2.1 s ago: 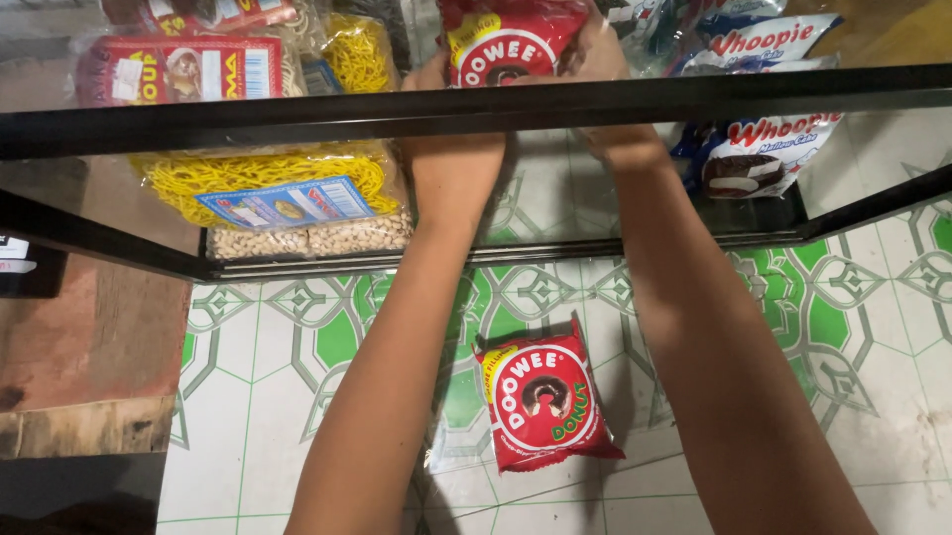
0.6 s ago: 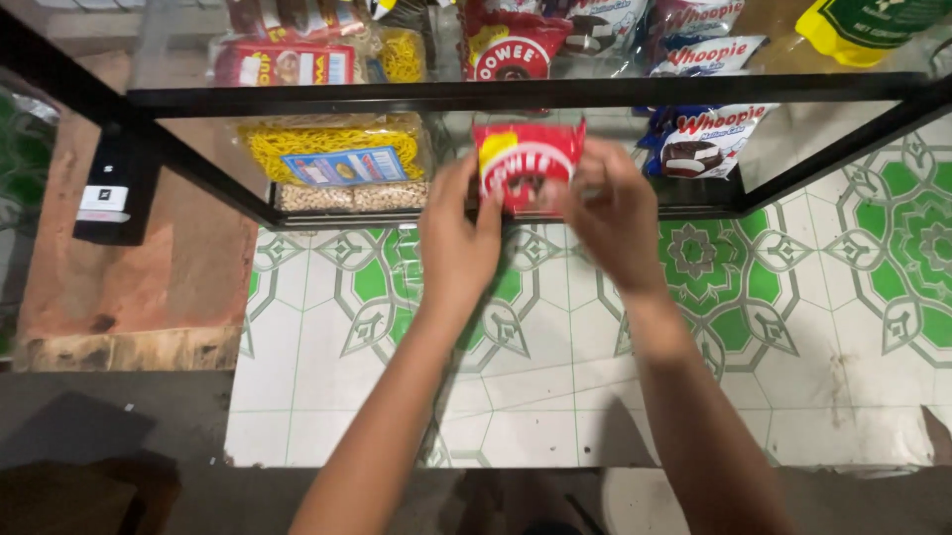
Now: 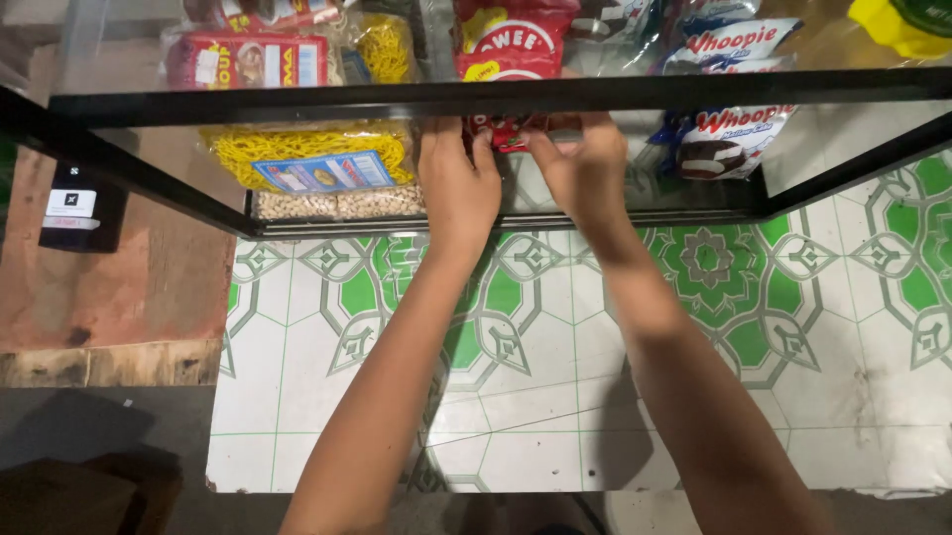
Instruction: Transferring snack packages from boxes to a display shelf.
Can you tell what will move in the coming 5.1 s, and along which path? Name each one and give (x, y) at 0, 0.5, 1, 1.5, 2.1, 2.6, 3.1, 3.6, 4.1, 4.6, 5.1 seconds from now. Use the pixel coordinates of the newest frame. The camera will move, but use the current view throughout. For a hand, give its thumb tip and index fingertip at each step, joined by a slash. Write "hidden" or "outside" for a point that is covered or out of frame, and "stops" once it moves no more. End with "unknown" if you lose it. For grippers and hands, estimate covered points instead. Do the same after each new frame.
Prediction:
red Doowee donut packet: (506, 101) (490, 138) stops
left hand: (481, 134)/(461, 102) (489, 355)/(483, 293) outside outside outside outside outside outside outside outside outside
right hand: (524, 130)/(550, 79) (573, 329)/(591, 302) (571, 497)/(582, 478) outside outside outside outside outside outside outside outside

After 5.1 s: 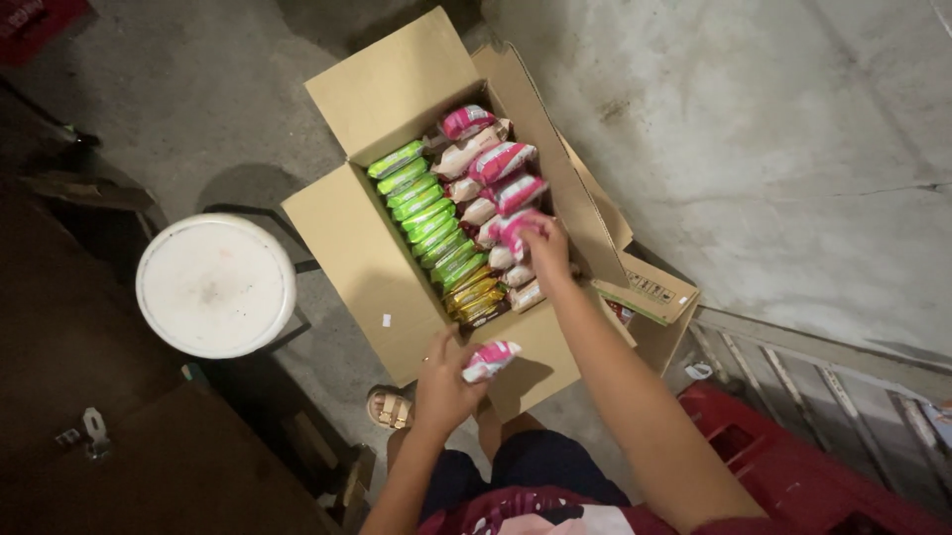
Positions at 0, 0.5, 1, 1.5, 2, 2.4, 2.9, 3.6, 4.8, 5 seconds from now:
pink Whoopie cake packet: (489, 360) (519, 369) (481, 341) (446, 381) (363, 454) outside outside outside outside outside
pink Whoopie cake packet: (516, 230) (491, 334) (458, 318) (421, 358) (337, 433) outside outside outside outside outside
pink Whoopie cake packet: (518, 193) (518, 193) (514, 201) (499, 219) (404, 364) (229, 515) outside outside hidden hidden
left hand: (488, 378)/(476, 345) (510, 381)/(511, 351) (486, 362)/(469, 329) (459, 402)/(436, 367) (383, 466)/(355, 442) outside outside outside outside outside
right hand: (520, 230)/(524, 217) (492, 314)/(486, 325) (507, 228)/(497, 200) (497, 241)/(493, 192) (413, 352)/(392, 341) (233, 529)/(230, 510) outside outside unknown

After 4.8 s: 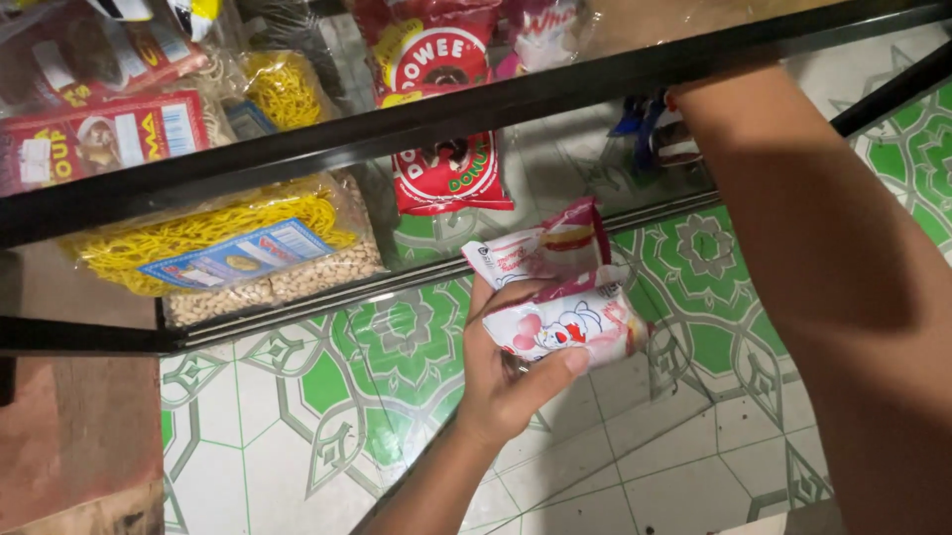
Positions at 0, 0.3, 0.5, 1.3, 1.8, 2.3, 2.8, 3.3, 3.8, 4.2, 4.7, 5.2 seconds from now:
pink Whoopie cake packet: (565, 325) (563, 328) (559, 332) (563, 351) (559, 358) (537, 374) (495, 365) (496, 366) (494, 360) (562, 147) (537, 95) (520, 60)
pink Whoopie cake packet: (538, 251) (540, 253) (537, 256) (529, 262) (530, 264) (519, 273) (477, 268) (476, 266) (465, 265) (463, 277) (469, 279) (479, 276)
pink Whoopie cake packet: hidden hidden (531, 40) (551, 37) (551, 37) (529, 48) (555, 172) (619, 358) (591, 345) stops
left hand: (579, 358)/(558, 289) (582, 366)/(562, 293) (579, 370)/(559, 296) (546, 354)/(546, 279) (545, 350)/(541, 278) (542, 370)/(539, 304) (499, 372)/(480, 284) (478, 374)/(473, 299) (483, 373)/(476, 293) (477, 354)/(474, 309) (499, 353)/(489, 319) (509, 341)/(500, 318)

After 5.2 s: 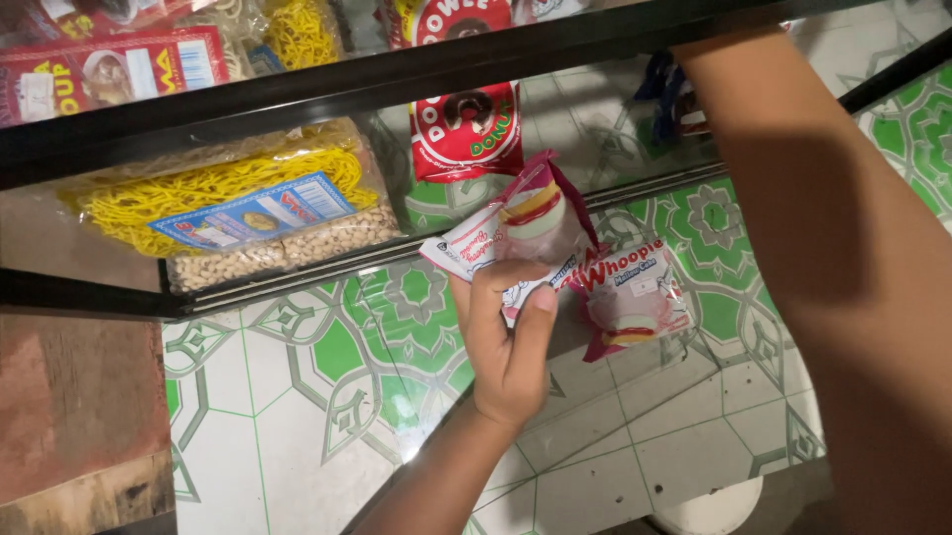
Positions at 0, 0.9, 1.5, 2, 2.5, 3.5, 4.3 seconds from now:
pink Whoopie cake packet: (553, 7) outside stops
pink Whoopie cake packet: (510, 233) (591, 199) (565, 19) outside (565, 32) stops
pink Whoopie cake packet: (631, 297) (631, 297) (631, 297) (631, 297) (629, 312) outside outside
left hand: (546, 296)/(536, 273) (584, 303)/(481, 234) (573, 297)/(515, 231) (571, 296)/(530, 236) (602, 313)/(588, 257) outside outside
right hand: (587, 37)/(591, 30) (614, 248)/(596, 179) (593, 46)/(608, 21) (596, 32)/(618, 7) (667, 284)/(676, 249) outside/(637, 500) outside/(621, 534)

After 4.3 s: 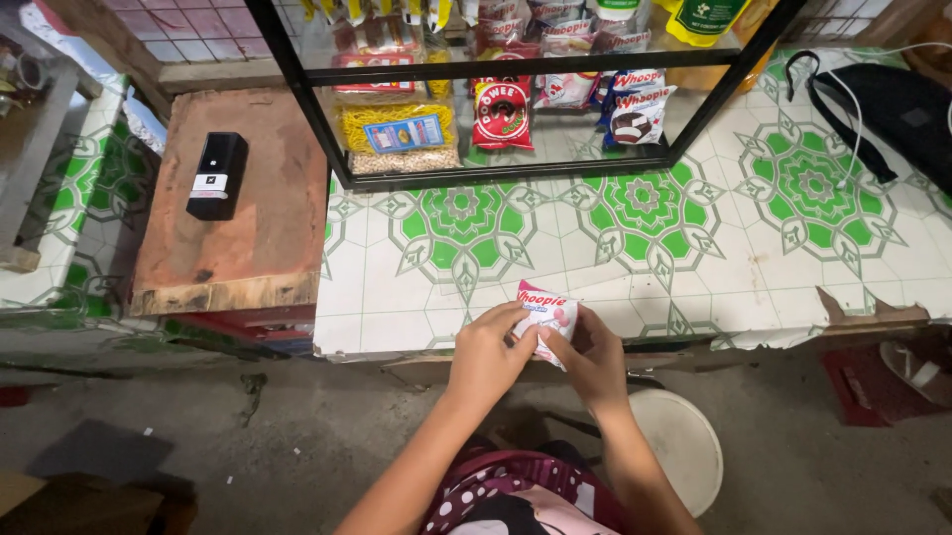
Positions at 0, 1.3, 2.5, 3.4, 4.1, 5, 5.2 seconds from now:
pink Whoopie cake packet: (543, 320) (548, 329) (543, 331) (544, 332) (550, 331) (582, 309) (592, 276)
left hand: (533, 329)/(525, 309) (534, 337)/(527, 324) (536, 337)/(526, 335) (529, 341)/(527, 328) (530, 338)/(528, 332) (509, 305)/(519, 298) (513, 303)/(517, 296)
right hand: (546, 332)/(553, 312) (550, 342)/(561, 321) (544, 344)/(558, 319) (545, 345)/(560, 319) (545, 340)/(559, 318) (600, 317)/(607, 285) (614, 280)/(627, 246)

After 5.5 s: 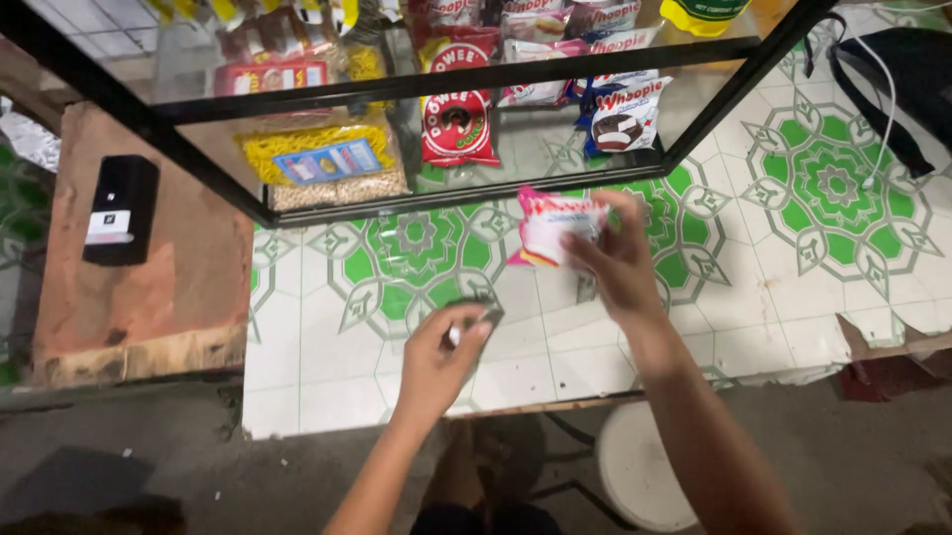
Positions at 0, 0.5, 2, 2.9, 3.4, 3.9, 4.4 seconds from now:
pink Whoopie cake packet: (561, 229) (537, 134) (551, 118) hidden hidden hidden hidden
left hand: (485, 329)/(482, 313) (537, 215)/(524, 169) (502, 361)/(499, 334) outside outside outside outside
right hand: (572, 242)/(594, 203) (538, 153)/(558, 109) (543, 467)/(546, 423) unknown

